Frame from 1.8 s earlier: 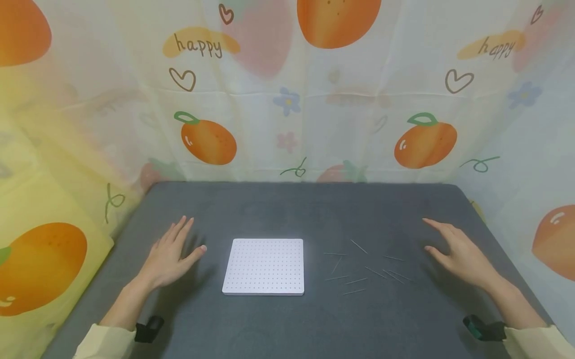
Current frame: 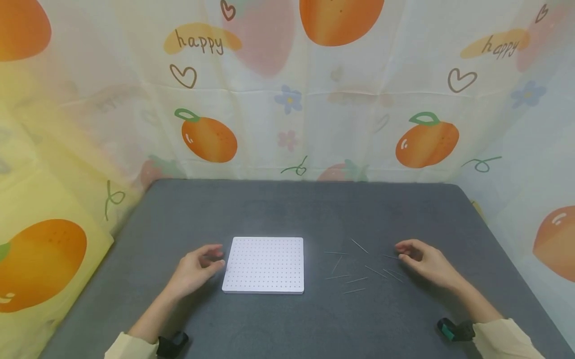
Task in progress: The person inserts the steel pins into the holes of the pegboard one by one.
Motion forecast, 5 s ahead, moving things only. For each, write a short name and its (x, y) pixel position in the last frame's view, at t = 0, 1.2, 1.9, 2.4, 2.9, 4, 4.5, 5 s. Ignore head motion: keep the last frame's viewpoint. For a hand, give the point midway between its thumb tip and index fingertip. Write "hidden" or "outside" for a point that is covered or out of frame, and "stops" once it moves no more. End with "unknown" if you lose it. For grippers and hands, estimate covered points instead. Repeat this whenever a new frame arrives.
thin steel pin: (394, 256) (392, 258) (391, 257) (391, 258) (390, 257) (384, 244) (368, 236) (345, 235)
left hand: (218, 253) (224, 265) stops
right hand: (391, 251) (384, 254) (385, 257) (385, 257) (385, 255) (379, 241) (363, 236) (341, 233)

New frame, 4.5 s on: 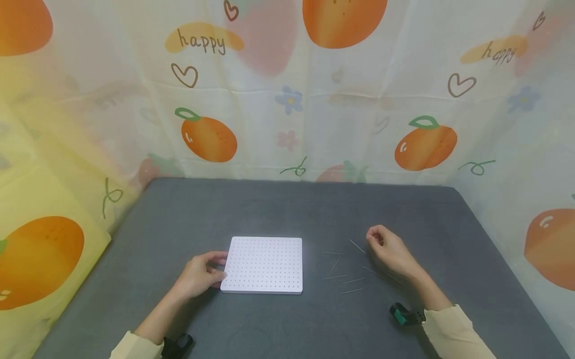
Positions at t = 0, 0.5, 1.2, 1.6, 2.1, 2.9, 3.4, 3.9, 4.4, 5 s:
thin steel pin: (367, 237) (344, 237) (311, 241) (293, 245) (276, 251) (261, 260) stops
right hand: (362, 237) (340, 234) (308, 238) (290, 241) (273, 247) (258, 258) (255, 261) (255, 262) (263, 263) (285, 256)

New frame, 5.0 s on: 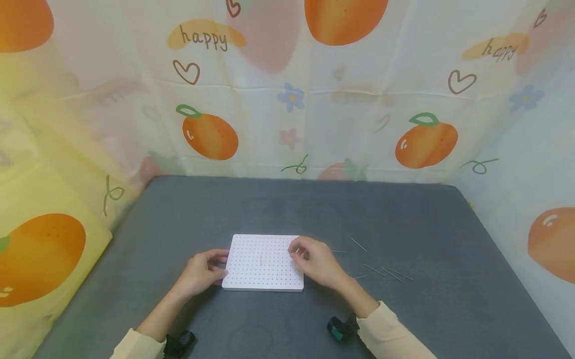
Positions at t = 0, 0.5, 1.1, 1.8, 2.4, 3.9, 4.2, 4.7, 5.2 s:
right hand: (287, 253) (309, 244) (335, 234) (356, 232) (356, 237) (351, 242) stops

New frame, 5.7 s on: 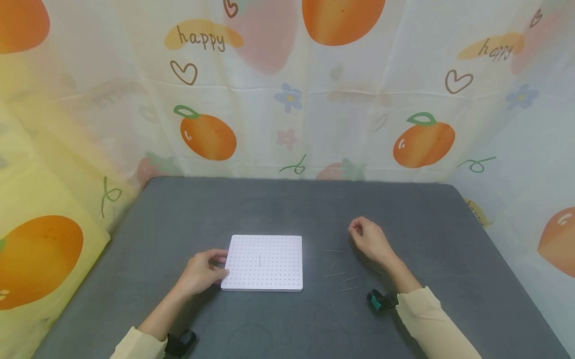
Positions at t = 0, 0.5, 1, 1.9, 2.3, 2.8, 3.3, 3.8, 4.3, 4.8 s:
thin steel pin: (349, 230) (342, 226) (327, 228) (287, 241) (274, 246) (267, 250) stops
right hand: (345, 229) (338, 225) (324, 226) (284, 236) (272, 243) (265, 247) (263, 247) (262, 250) (262, 250) (270, 250)

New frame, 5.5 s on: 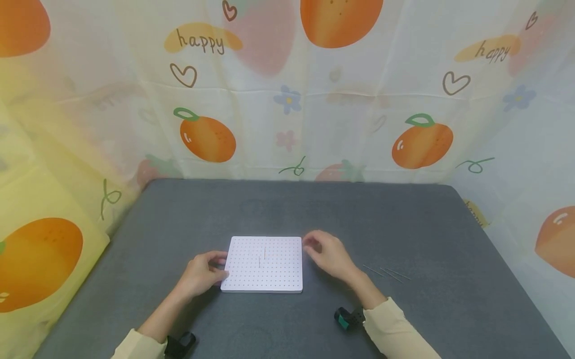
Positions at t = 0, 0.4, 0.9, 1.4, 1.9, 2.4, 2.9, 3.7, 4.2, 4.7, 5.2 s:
thin steel pin: (332, 252) (332, 252) (332, 252) (332, 252) (332, 252) (331, 251) (331, 251) (331, 252) (332, 251) (329, 248) (323, 244)
right hand: (300, 245) (314, 242) (324, 243) (326, 246) (325, 250) (326, 251) (327, 252) (326, 252) (327, 250) (325, 247) (318, 243)

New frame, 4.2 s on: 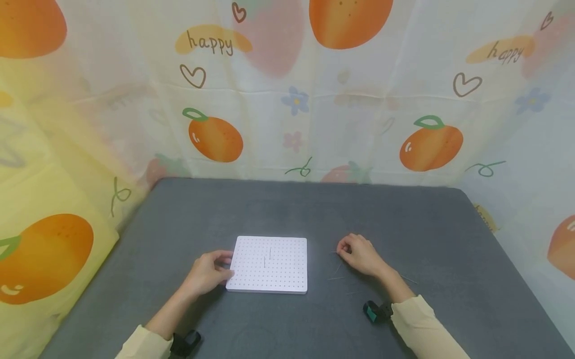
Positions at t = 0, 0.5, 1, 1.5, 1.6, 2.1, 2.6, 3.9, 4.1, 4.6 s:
thin steel pin: (337, 252) (335, 249) (328, 246) (318, 245) (316, 246) (308, 249) (293, 254) (271, 264) stops
right hand: (333, 251) (330, 248) (323, 244) (314, 243) (312, 243) (303, 246) (290, 250) (268, 261) stops

